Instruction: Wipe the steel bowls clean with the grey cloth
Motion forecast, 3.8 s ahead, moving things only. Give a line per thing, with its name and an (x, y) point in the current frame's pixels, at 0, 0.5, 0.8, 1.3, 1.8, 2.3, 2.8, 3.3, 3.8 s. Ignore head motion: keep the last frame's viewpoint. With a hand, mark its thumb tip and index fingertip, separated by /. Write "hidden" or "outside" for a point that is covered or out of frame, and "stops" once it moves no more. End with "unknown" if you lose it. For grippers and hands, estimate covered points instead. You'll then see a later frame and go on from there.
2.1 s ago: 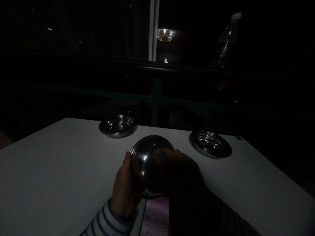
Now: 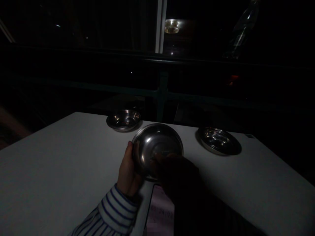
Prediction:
steel bowl: (157, 152) (154, 149) (155, 150) (153, 150) (150, 145) (152, 148) (152, 149) (153, 150) (155, 152)
grey cloth: (164, 155) (166, 152) (162, 155) (165, 152) (157, 164) (171, 146) (171, 147) (168, 149) (162, 162)
left hand: (134, 140)/(145, 138) (131, 139)/(143, 136) (133, 141)/(143, 138) (131, 141)/(142, 137) (124, 139)/(136, 134) (127, 139)/(139, 134) (130, 141)/(140, 137) (130, 142)/(141, 138) (131, 143)/(142, 140)
right hand: (159, 173)/(150, 164) (163, 169)/(154, 160) (159, 169)/(150, 160) (157, 171)/(149, 161) (154, 180)/(146, 168) (171, 160)/(163, 151) (171, 163)/(165, 153) (169, 163)/(162, 155) (163, 170)/(156, 160)

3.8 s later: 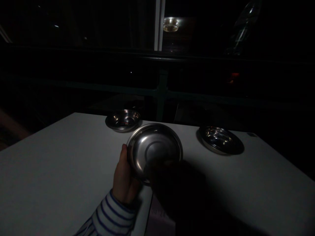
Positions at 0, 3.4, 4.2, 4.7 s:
steel bowl: (155, 153) (164, 157) (155, 154) (161, 157)
grey cloth: (161, 163) (158, 152) (157, 161) (165, 148)
left hand: (130, 144)/(142, 140) (142, 148)/(153, 149) (135, 145)/(145, 143) (140, 147)/(148, 145)
right hand: (163, 171)/(155, 162) (152, 174)/(145, 164) (152, 175)/(144, 166) (151, 169)/(145, 157)

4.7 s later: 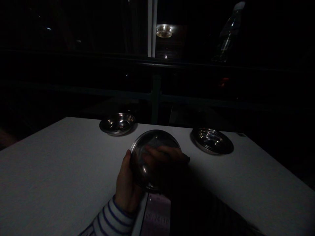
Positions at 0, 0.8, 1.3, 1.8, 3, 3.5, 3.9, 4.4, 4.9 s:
steel bowl: (156, 160) (148, 154) (152, 156) (156, 158) (157, 155) (158, 156) (161, 158) (156, 157) (150, 156)
grey cloth: (158, 151) (153, 159) (145, 162) (151, 151) (158, 159) (156, 153) (155, 150) (151, 152) (156, 160)
left hand: (134, 151)/(143, 148) (123, 147)/(133, 141) unknown
right hand: (145, 173)/(139, 161) (149, 181)/(142, 171) (143, 182)/(134, 171) (143, 175)/(136, 159) (145, 178)/(133, 168) (143, 180)/(134, 167) (147, 173)/(140, 160) (140, 179)/(129, 166) (141, 186)/(133, 176)

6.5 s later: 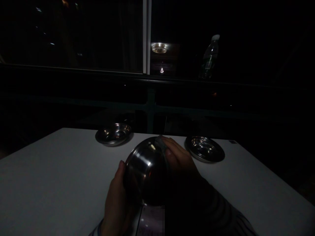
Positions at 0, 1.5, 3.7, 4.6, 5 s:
steel bowl: hidden (145, 167) hidden hidden (151, 174)
grey cloth: (163, 148) (144, 168) (144, 157) (157, 158) (162, 153)
right hand: (167, 151)/(155, 141) (127, 198)/(119, 183) (145, 175)/(139, 159) (151, 169)/(149, 151) (163, 153)/(155, 145)

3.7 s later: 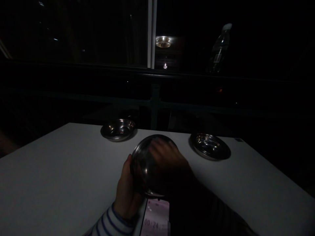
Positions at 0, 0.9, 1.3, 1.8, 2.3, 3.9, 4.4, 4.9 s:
steel bowl: hidden hidden (157, 169) (156, 168) (156, 165) (150, 163) (152, 163) (155, 163)
grey cloth: (150, 152) (162, 153) (168, 149) (151, 159) (149, 158) (173, 141) (158, 160) (149, 161)
right hand: (151, 170)/(145, 154) (157, 164)/(155, 146) (170, 149)/(161, 140) (155, 171)/(149, 158) (141, 180)/(134, 166) (175, 144)/(165, 136) (149, 183)/(142, 170) (140, 190)/(132, 172)

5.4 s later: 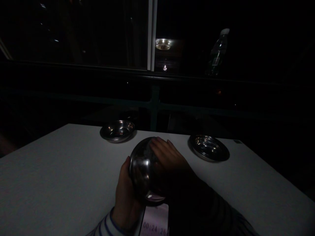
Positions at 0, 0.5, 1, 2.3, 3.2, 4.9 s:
steel bowl: (151, 170) (147, 165) (149, 167) (149, 169) (145, 164) (153, 164)
grey cloth: (155, 152) (152, 164) (144, 168) (161, 154) (155, 163) (147, 164)
left hand: (136, 158)/(144, 156) (129, 156)/(138, 152) (129, 156)/(140, 153) (134, 156)/(144, 151) (126, 153)/(135, 149) (132, 155)/(142, 154)
right hand: (155, 162)/(149, 146) (143, 184)/(135, 165) (137, 191)/(130, 170) (161, 160)/(158, 144) (148, 182)/(143, 160) (143, 185)/(134, 166)

